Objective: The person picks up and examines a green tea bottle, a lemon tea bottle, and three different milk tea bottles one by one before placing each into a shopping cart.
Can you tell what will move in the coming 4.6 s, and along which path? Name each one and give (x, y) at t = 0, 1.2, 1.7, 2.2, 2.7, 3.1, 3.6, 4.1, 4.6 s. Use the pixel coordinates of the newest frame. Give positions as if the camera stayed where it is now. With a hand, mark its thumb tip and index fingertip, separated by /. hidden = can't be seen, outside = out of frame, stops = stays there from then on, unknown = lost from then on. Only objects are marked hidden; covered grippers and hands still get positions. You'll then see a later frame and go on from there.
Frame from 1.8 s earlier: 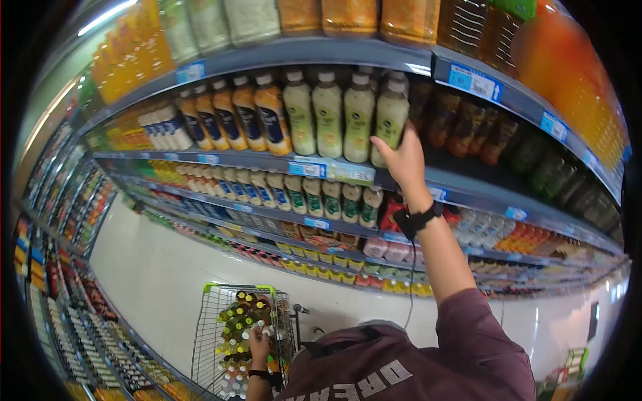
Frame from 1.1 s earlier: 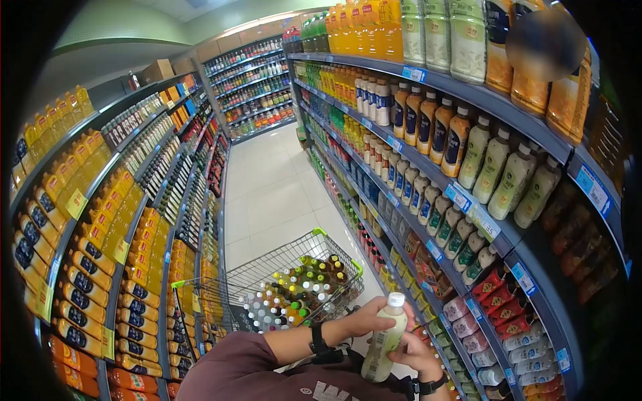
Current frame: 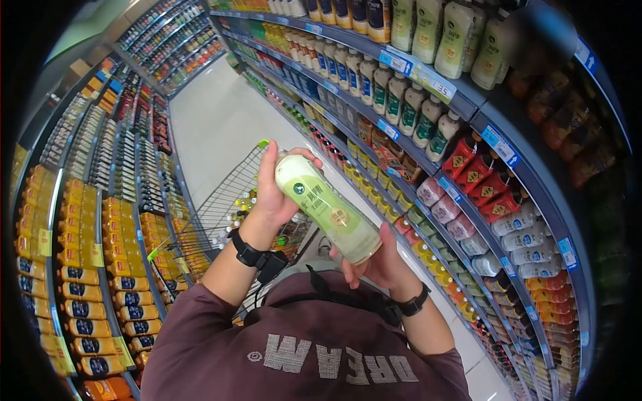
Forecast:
pale green milk tea bottle: (326, 209) (260, 158) (275, 164) (276, 169) (273, 166) hidden hidden hidden hidden
pale green milk tea bottle: (456, 40) (456, 40) (456, 40) (456, 40) (456, 40) (456, 40) (439, 43) (347, 144) (339, 154)
left hand: (274, 141)/(309, 156) (251, 143)/(253, 148) (278, 163)/(276, 157) (277, 168)/(278, 162) (278, 165)/(274, 162) (283, 179)/(281, 166) (290, 142)/(292, 134) (311, 94)/(345, 97) (285, 121)/(334, 114)
right hand: (382, 225)/(335, 242) (390, 269)/(399, 273) (361, 307)/(364, 311) (378, 295)/(378, 300) (410, 243)/(413, 245) (445, 48)/(475, 44) (414, 50)/(444, 30) (369, 142)/(340, 151) (380, 161)/(340, 177)

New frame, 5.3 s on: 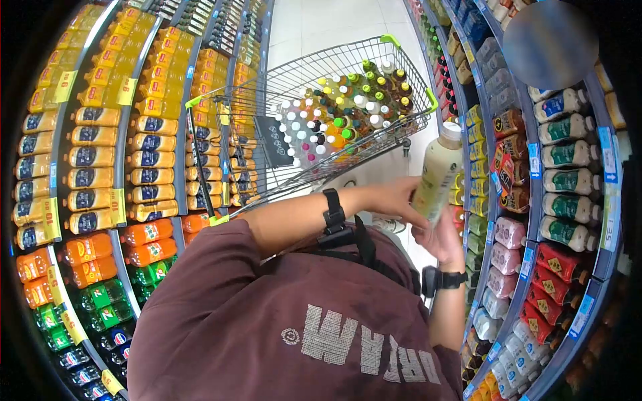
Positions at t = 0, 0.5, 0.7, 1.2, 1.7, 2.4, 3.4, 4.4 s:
pale green milk tea bottle: (436, 175) (289, 139) (292, 162) (299, 166) (305, 169) (301, 174) hidden hidden
left hand: (428, 228)/(440, 197) (279, 152)/(281, 134) (281, 169)/(281, 162) (292, 168)/(289, 166) (299, 177)/(299, 178) (293, 177)/(308, 168) (332, 167)/(333, 153) (463, 180)/(478, 139)
right hand: (447, 194)/(416, 200) (419, 284)/(413, 291) (407, 293)/(404, 296) (394, 259)/(392, 262) (376, 282)/(378, 285) (379, 286)/(380, 289) (589, 255)/(595, 249) (506, 216)/(545, 189)

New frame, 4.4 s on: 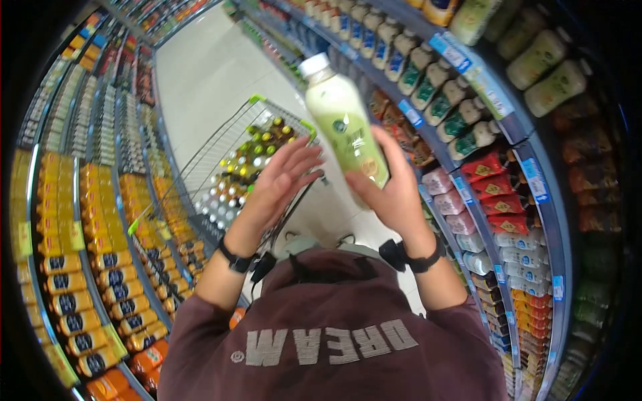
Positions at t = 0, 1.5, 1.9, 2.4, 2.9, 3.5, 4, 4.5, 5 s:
pale green milk tea bottle: (347, 128) (240, 179) (207, 171) (187, 162) (182, 161) (186, 178) (197, 214) (209, 216) (215, 216)
left hand: (283, 174)/(309, 139) (196, 163)/(219, 146) (174, 158)/(198, 140) (163, 160)/(186, 131) (168, 139)/(185, 136) (187, 192)/(186, 187) (193, 221)/(192, 217) (204, 223)/(203, 217) (217, 217)/(214, 218)
right hand: (351, 171)/(371, 129) (262, 222)/(267, 187) (223, 210)/(233, 181) (205, 191)/(214, 177) (192, 182)/(207, 165) (246, 206)/(252, 187) (334, 264)/(341, 267) (325, 244)/(331, 249) (326, 254)/(332, 256)

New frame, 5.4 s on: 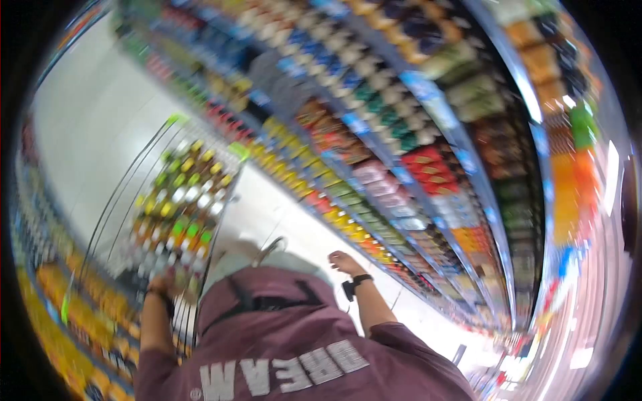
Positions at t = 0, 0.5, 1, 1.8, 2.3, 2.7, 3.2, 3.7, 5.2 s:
pale green milk tea bottle: (446, 60) (446, 60) (447, 55) (321, 171) (296, 175) (276, 159) (235, 152) (188, 155) (142, 269)
left hand: (181, 291)/(177, 271) (186, 283)/(182, 270) (214, 250)/(206, 245) (328, 118)/(341, 117) (284, 150)/(294, 131) (264, 115)/(264, 106) (168, 85)/(202, 80) (112, 125)/(146, 99) (138, 277)/(133, 271)
right hand: (330, 258)/(329, 258) (423, 137)/(431, 128) (459, 64)/(484, 71) (350, 166)/(329, 130) (376, 166)/(327, 189) (342, 200)/(336, 124) (313, 139)/(255, 175) (226, 159)/(189, 187) (304, 228)/(304, 231)

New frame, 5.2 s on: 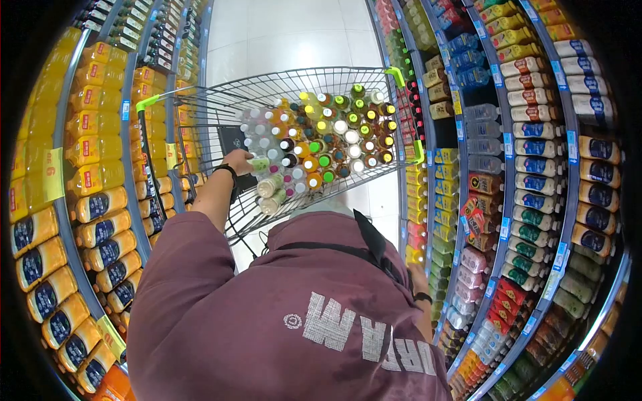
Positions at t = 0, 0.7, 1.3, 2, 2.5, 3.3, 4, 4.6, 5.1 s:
orange milk tea bottle with navy label: (594, 240) (594, 240) (594, 240) (580, 261) (496, 251) (501, 261) (477, 268) (483, 260) (427, 209)
left hand: (252, 169)/(251, 159) (266, 164)/(259, 156) (322, 181)/(318, 158) (442, 199)/(446, 170) (538, 246)/(535, 238) (545, 276)/(540, 267) (517, 283)/(515, 274) (521, 260)/(518, 259) (445, 201)/(432, 200)
right hand: (412, 263)/(408, 264) (410, 268)/(407, 269) (544, 265)/(544, 262) (580, 278)/(589, 269) (505, 276)/(497, 252) (490, 300)/(518, 267) (472, 311)/(474, 278) (477, 304)/(478, 267) (441, 234)/(451, 212)

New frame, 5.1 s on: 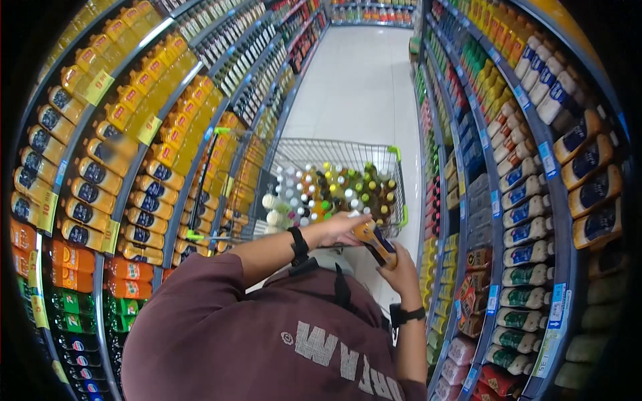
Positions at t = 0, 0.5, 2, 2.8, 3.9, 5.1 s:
orange milk tea bottle with navy label: (372, 241) (272, 176) (267, 197) (273, 190) (267, 168) hidden
orange milk tea bottle with navy label: (600, 225) (600, 225) (600, 225) (600, 225) hidden (615, 223)
left hand: (369, 215)/(369, 225) (280, 172)/(277, 175) (277, 186)/(275, 190) (277, 185)/(277, 186) (269, 180)/(274, 166) (340, 198)/(346, 198)
right hand: (383, 267)/(396, 245) (399, 350)/(397, 352) (343, 330)/(343, 336) (339, 327)/(341, 331) (376, 288)/(380, 289) unknown

